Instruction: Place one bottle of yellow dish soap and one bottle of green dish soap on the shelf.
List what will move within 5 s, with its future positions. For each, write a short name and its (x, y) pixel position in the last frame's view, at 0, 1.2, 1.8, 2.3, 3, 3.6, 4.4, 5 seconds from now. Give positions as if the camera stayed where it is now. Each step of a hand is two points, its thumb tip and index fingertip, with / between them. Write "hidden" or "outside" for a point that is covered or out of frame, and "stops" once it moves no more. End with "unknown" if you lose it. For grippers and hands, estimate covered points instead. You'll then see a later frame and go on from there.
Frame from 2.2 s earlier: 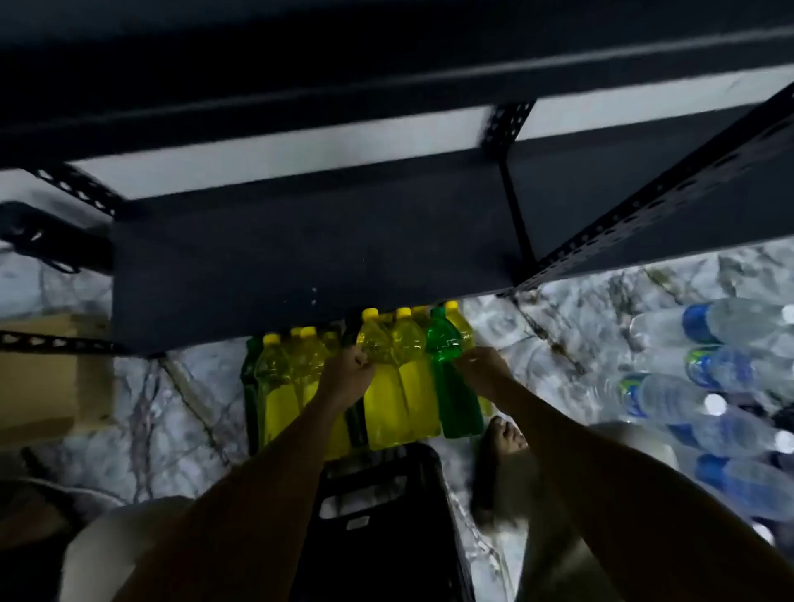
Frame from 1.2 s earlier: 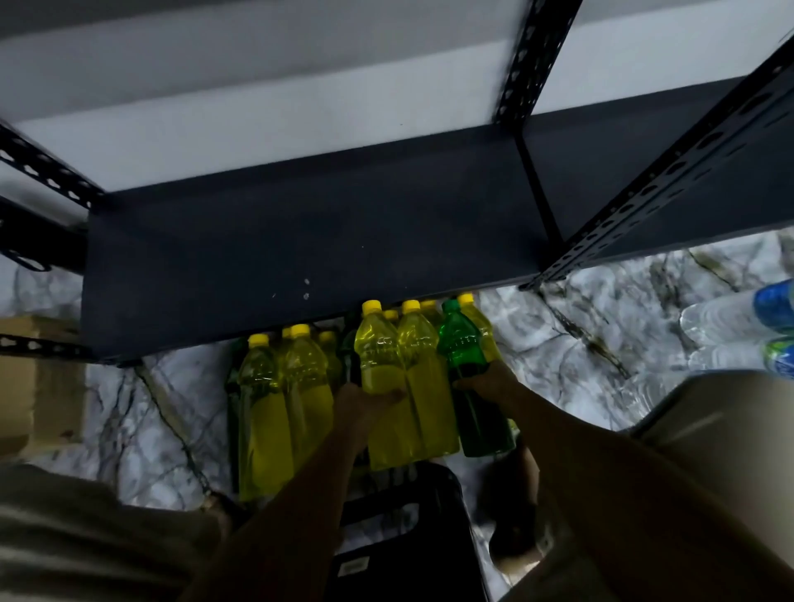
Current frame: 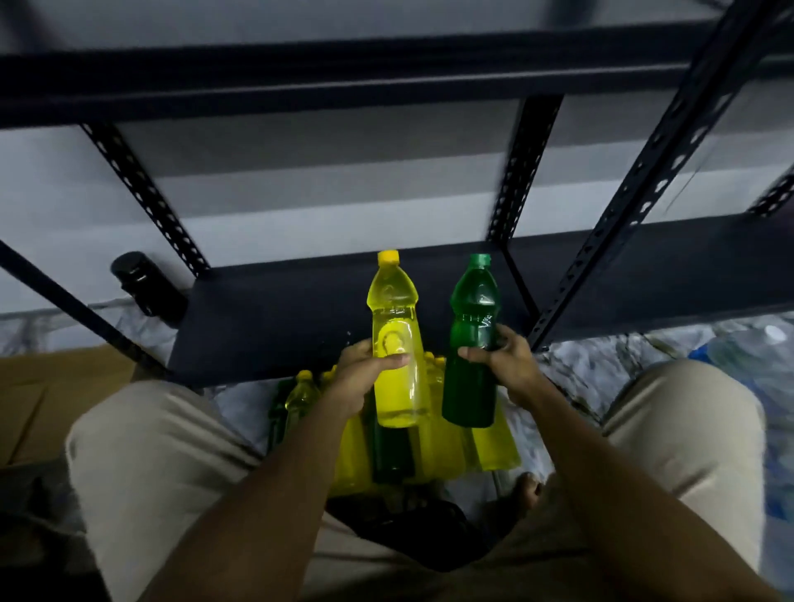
yellow dish soap bottle: (396, 339) outside outside outside outside outside outside outside
green dish soap bottle: (471, 343) outside outside outside outside outside outside outside
left hand: (414, 361)/(401, 347) outside outside outside outside outside outside outside
right hand: (459, 355)/(473, 333) outside outside outside outside outside outside outside

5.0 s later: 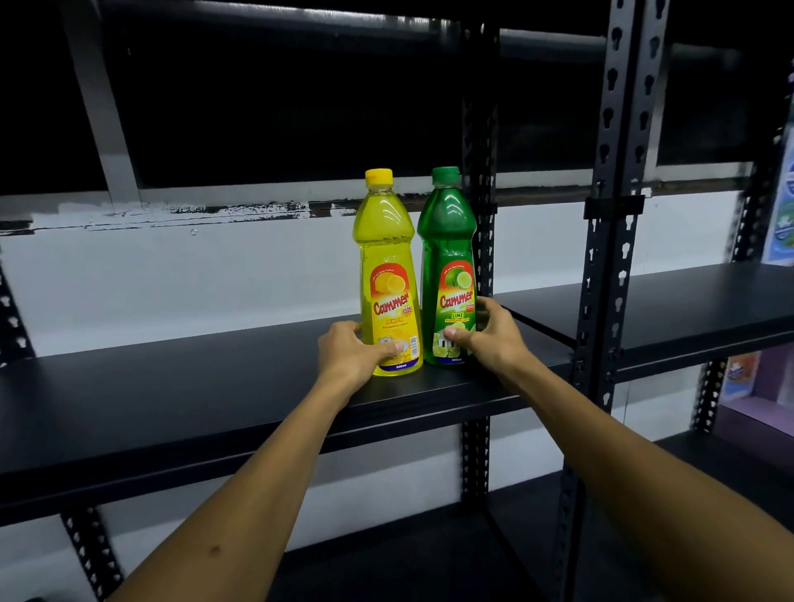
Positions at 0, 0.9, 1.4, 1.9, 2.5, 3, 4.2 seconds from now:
yellow dish soap bottle: (387, 276) (408, 255) (406, 251) (407, 251) (407, 249) (407, 250) (464, 251)
green dish soap bottle: (448, 269) (452, 249) (444, 247) (444, 247) (444, 246) (445, 247) (439, 239)
left hand: (403, 338)/(379, 328) (420, 299)/(397, 297) (418, 294)/(396, 291) (417, 292)/(401, 289) (416, 293)/(400, 289) (414, 293)/(392, 286) (465, 308)/(444, 299)
right hand: (445, 330)/(466, 298) (451, 294)/(467, 275) (443, 289)/(457, 275) (444, 288)/(459, 273) (443, 287)/(458, 272) (453, 297)/(463, 277) (508, 312)/(513, 311)

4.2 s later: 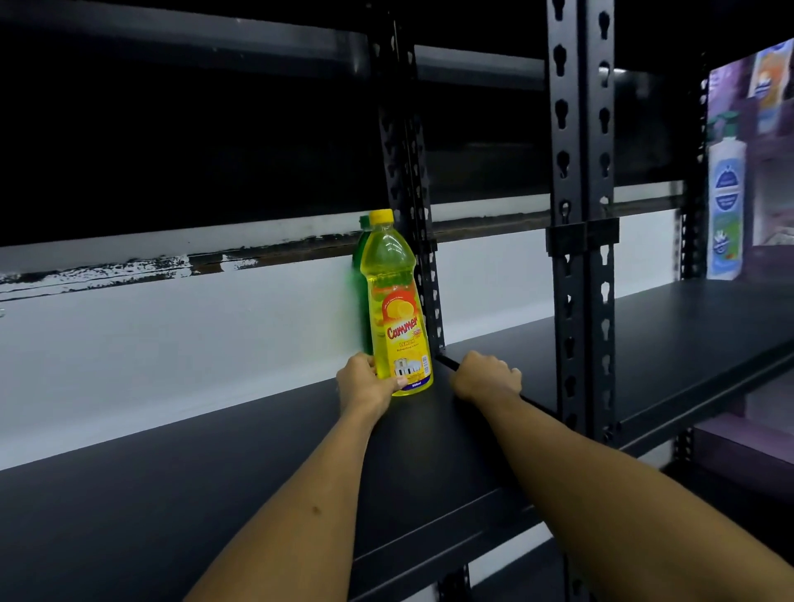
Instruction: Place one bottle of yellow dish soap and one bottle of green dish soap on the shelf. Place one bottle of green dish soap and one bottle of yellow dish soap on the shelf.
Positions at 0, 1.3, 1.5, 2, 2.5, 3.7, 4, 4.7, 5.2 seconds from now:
left hand: (407, 377)/(380, 366) (419, 371)/(391, 362) (419, 371)/(390, 362) (404, 387)/(376, 370) (366, 450)/(364, 461) outside outside outside outside
right hand: (464, 374)/(469, 370) (459, 374)/(466, 372) (459, 374)/(466, 372) (460, 378)/(467, 373) (455, 414)/(460, 417) outside outside outside outside

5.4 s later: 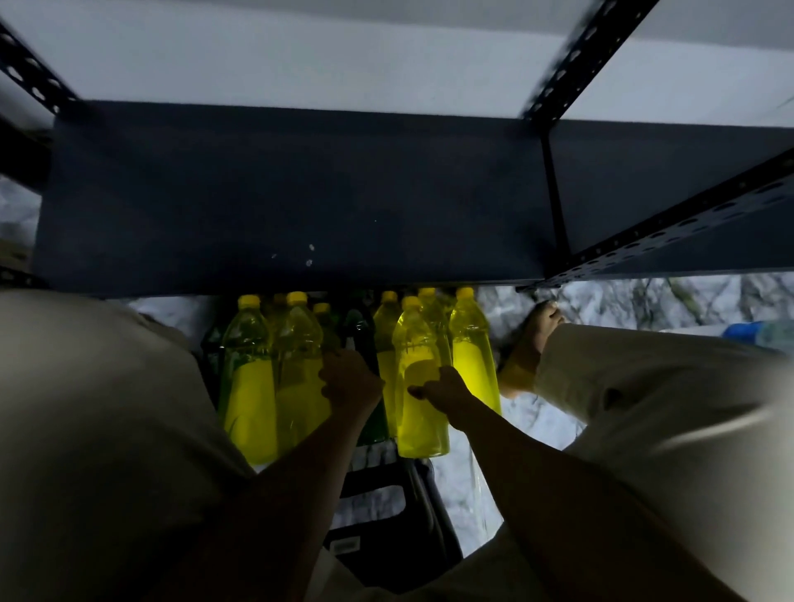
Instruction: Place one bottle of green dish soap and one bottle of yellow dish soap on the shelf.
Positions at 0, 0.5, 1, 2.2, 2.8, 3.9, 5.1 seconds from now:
green dish soap bottle: (362, 362) (361, 366) (361, 372) (375, 314) hidden hidden hidden
yellow dish soap bottle: (419, 379) (419, 378) (416, 384) (507, 315) hidden hidden hidden
left hand: (379, 383)/(341, 352) (382, 385)/(348, 369) (385, 392)/(349, 376) (406, 394)/(376, 327) unknown
right hand: (404, 391)/(429, 377) (401, 383)/(434, 368) (397, 391)/(435, 369) (477, 366)/(515, 311) unknown

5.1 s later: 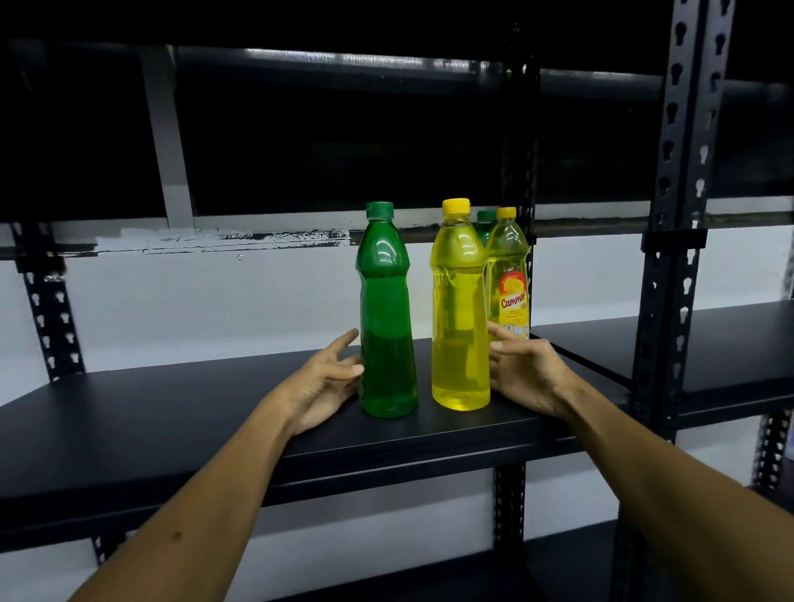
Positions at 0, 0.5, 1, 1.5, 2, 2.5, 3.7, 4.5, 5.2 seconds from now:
green dish soap bottle: (386, 313) (394, 312) (392, 311) (391, 312) (383, 310) (385, 311) (434, 301) (453, 292) (452, 292)
yellow dish soap bottle: (459, 308) (455, 309) (459, 307) (460, 307) (460, 306) (459, 307) (523, 297) (533, 289) (535, 289)
left hand: (368, 378)/(367, 334) (379, 374)/(389, 348) (397, 374)/(369, 347) (395, 389)/(375, 353) (398, 381)/(362, 353) (396, 386)/(363, 356) (446, 361)/(416, 341) (463, 346)/(432, 329) (461, 348)/(431, 328)
right hand: (482, 349)/(463, 322) (473, 338)/(450, 330) (463, 347)/(478, 322) (455, 369)/(482, 320) (462, 369)/(482, 320) (452, 377)/(481, 321) (521, 349)/(540, 310) (532, 338)/(537, 320) (534, 336)/(537, 319)

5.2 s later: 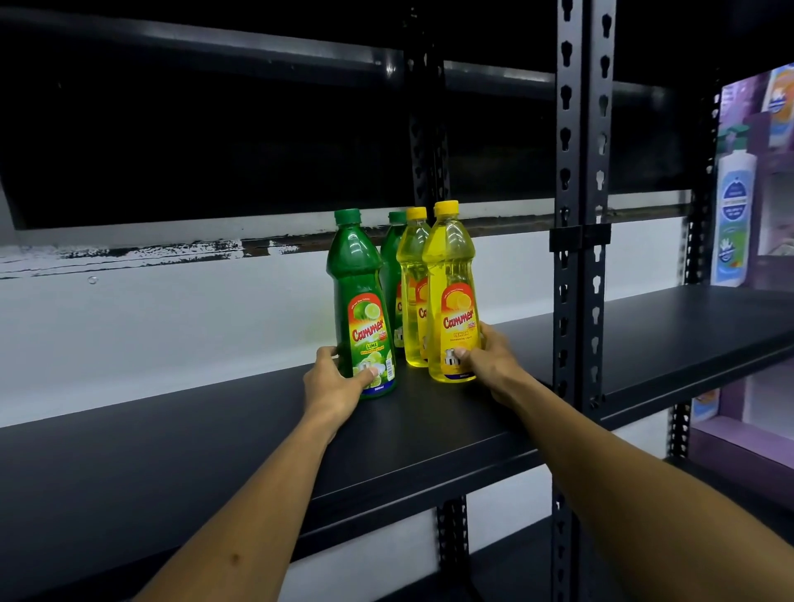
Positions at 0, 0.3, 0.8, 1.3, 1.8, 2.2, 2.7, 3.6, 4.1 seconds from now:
green dish soap bottle: (361, 305) (361, 305) (361, 306) (359, 305) (357, 303) (353, 295) (355, 289) stops
left hand: (374, 370)/(340, 349) (372, 369)/(339, 349) (372, 370)/(340, 350) (359, 387)/(336, 360) (295, 394)/(279, 405) (296, 388)/(276, 397) stops
right hand: (453, 348)/(456, 328) (454, 346)/(456, 328) (452, 348)/(464, 329) (380, 370)/(400, 340) (359, 378)/(379, 351) (353, 361)/(376, 349) (356, 350)/(381, 343) stops

